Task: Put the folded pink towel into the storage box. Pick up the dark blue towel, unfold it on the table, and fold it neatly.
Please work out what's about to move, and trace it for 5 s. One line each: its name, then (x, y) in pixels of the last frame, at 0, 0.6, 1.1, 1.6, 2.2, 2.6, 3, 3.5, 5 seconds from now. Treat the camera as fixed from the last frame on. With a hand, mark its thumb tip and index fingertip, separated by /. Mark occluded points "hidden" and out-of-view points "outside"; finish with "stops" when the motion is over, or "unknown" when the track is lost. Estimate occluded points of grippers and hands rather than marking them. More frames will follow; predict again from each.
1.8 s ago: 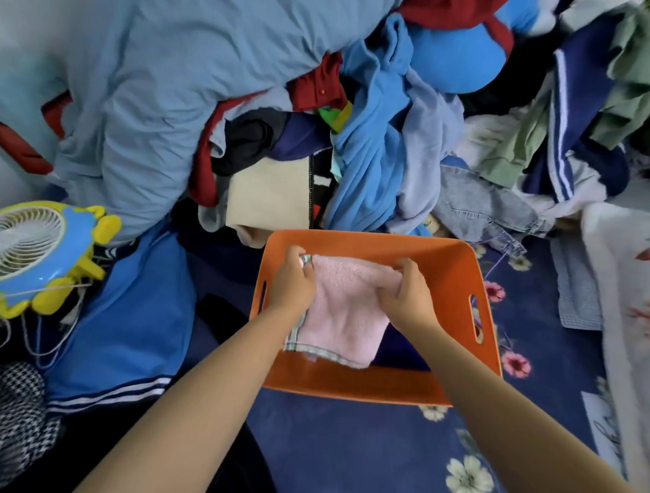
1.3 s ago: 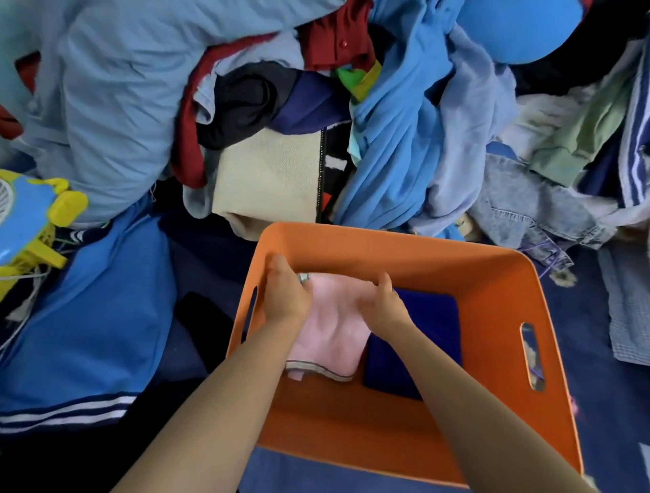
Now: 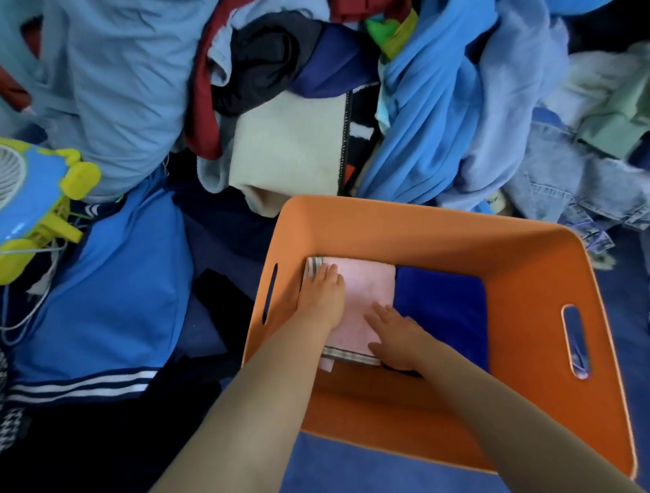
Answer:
pink towel with striped border: (350, 309) (351, 308) (373, 323) (373, 323) (373, 323) hidden hidden hidden hidden
left hand: (329, 293)/(336, 268) (322, 288)/(327, 263) (375, 276)/(378, 264) unknown
right hand: (368, 340)/(362, 306) (363, 354)/(360, 326) (464, 333)/(460, 303) unknown

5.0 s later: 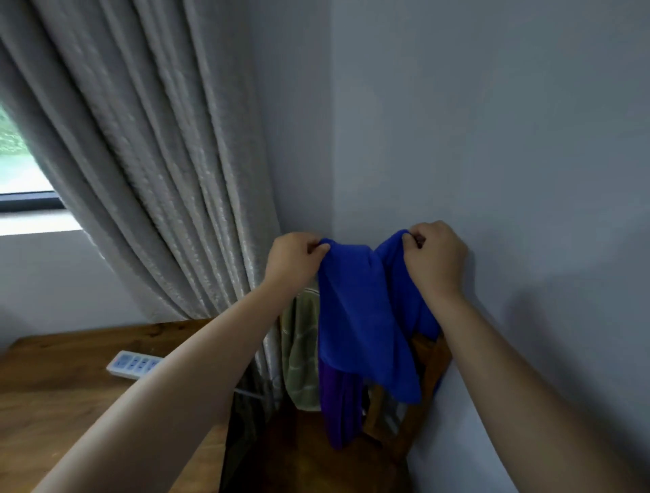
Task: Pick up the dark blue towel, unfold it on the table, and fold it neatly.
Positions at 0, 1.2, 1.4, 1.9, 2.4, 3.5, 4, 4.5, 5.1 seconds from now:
dark blue towel with white tag: (374, 310) outside outside outside outside outside outside outside outside
left hand: (324, 239)/(327, 252) outside outside outside outside outside outside outside outside
right hand: (412, 229)/(409, 237) outside outside outside outside (74, 430)/(96, 410) (51, 439)/(51, 438) outside (21, 462)/(24, 467)

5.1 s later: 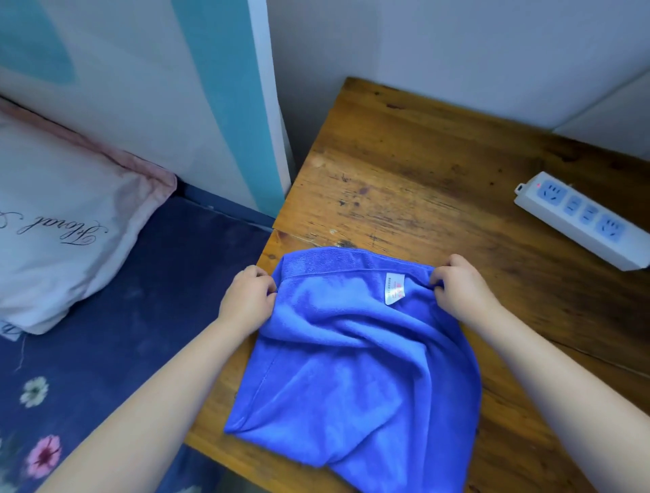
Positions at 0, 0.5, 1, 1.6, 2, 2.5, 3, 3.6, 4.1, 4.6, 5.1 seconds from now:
dark blue towel with white tag: (357, 368) (360, 371) (359, 381) (407, 491) outside outside outside (527, 406) (608, 185) (396, 402) (389, 407)
left hand: (270, 287)/(270, 292) (288, 287)/(290, 297) (243, 249)/(245, 264) (227, 300)/(237, 280) unknown
right hand: (441, 284)/(432, 286) (429, 286)/(422, 285) (478, 301)/(472, 305) outside unknown

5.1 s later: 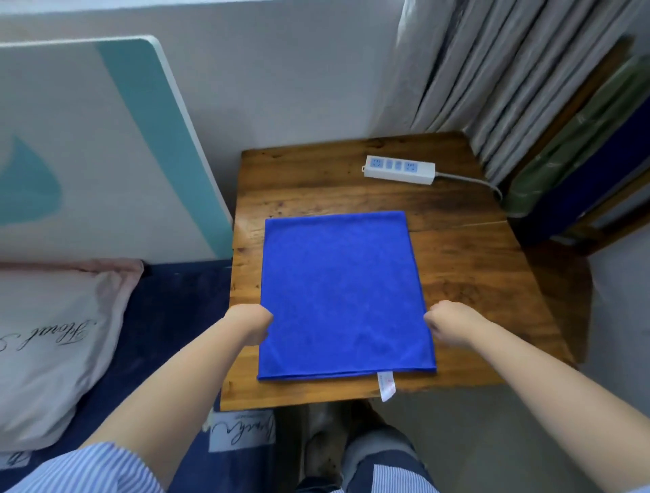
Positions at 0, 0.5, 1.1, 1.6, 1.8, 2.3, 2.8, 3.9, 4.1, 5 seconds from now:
dark blue towel with white tag: (343, 295) (343, 285) (340, 288) (338, 246) (340, 235) (339, 254) (340, 268) (340, 281) (338, 277) (347, 273)
left hand: (264, 328)/(260, 327) (274, 227)/(276, 228) (275, 230)/(275, 225) (258, 182)/(258, 182) (251, 191)/(254, 189) (256, 258)/(255, 258) (243, 310)/(257, 304) (318, 262)/(310, 263) (300, 251)/(286, 248) (386, 233)/(392, 231)
right hand: (435, 323)/(439, 331) (406, 218)/(405, 227) (394, 219)/(392, 219) (398, 168)/(397, 170) (404, 168)/(402, 169) (428, 252)/(425, 257) (435, 282)/(430, 288) (342, 261)/(345, 255) (364, 245)/(369, 239) (400, 285)/(415, 282)

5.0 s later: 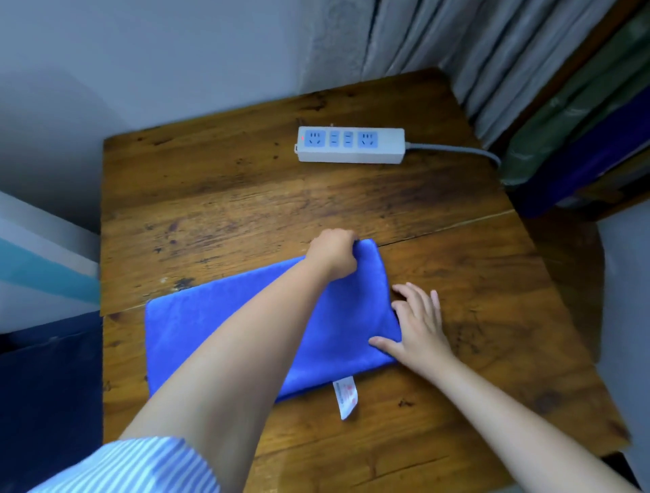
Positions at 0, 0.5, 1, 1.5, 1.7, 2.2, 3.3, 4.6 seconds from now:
dark blue towel with white tag: (289, 323) (302, 311) (230, 336) (214, 337) (218, 336) (211, 340) (196, 342) (207, 336)
left hand: (340, 254)/(351, 245) (319, 227)/(335, 228) (193, 268)/(202, 265) (142, 305)/(146, 294) (142, 312)/(147, 299) (184, 348)/(189, 335) (182, 381)/(187, 371) (186, 433)/(204, 409)
right hand: (369, 341)/(391, 321) (386, 297)/(395, 289) (258, 367)/(260, 361) (186, 420)/(184, 427) (202, 434)/(191, 431) (240, 346)/(250, 329) (268, 365)/(259, 358) (282, 360)/(254, 355)

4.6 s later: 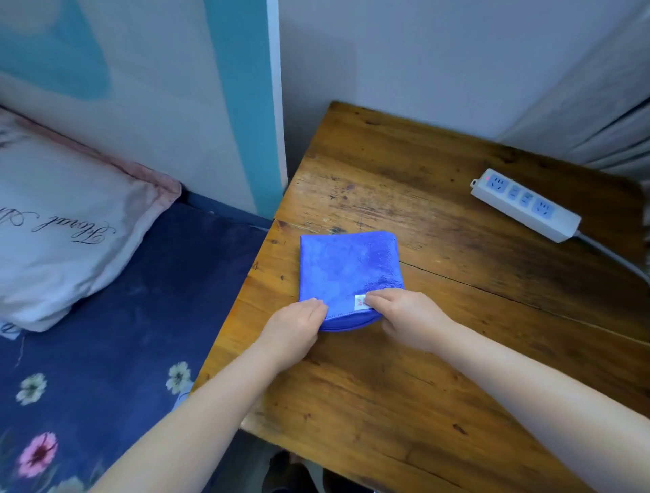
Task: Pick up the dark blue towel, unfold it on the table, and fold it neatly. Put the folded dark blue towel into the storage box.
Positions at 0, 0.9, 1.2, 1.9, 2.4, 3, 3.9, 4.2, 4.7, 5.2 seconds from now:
dark blue towel with white tag: (350, 276) outside outside outside outside outside outside outside outside outside
left hand: (309, 330)/(319, 324) outside outside outside outside outside outside outside outside outside
right hand: (390, 328)/(372, 311) outside outside outside outside outside outside outside outside outside

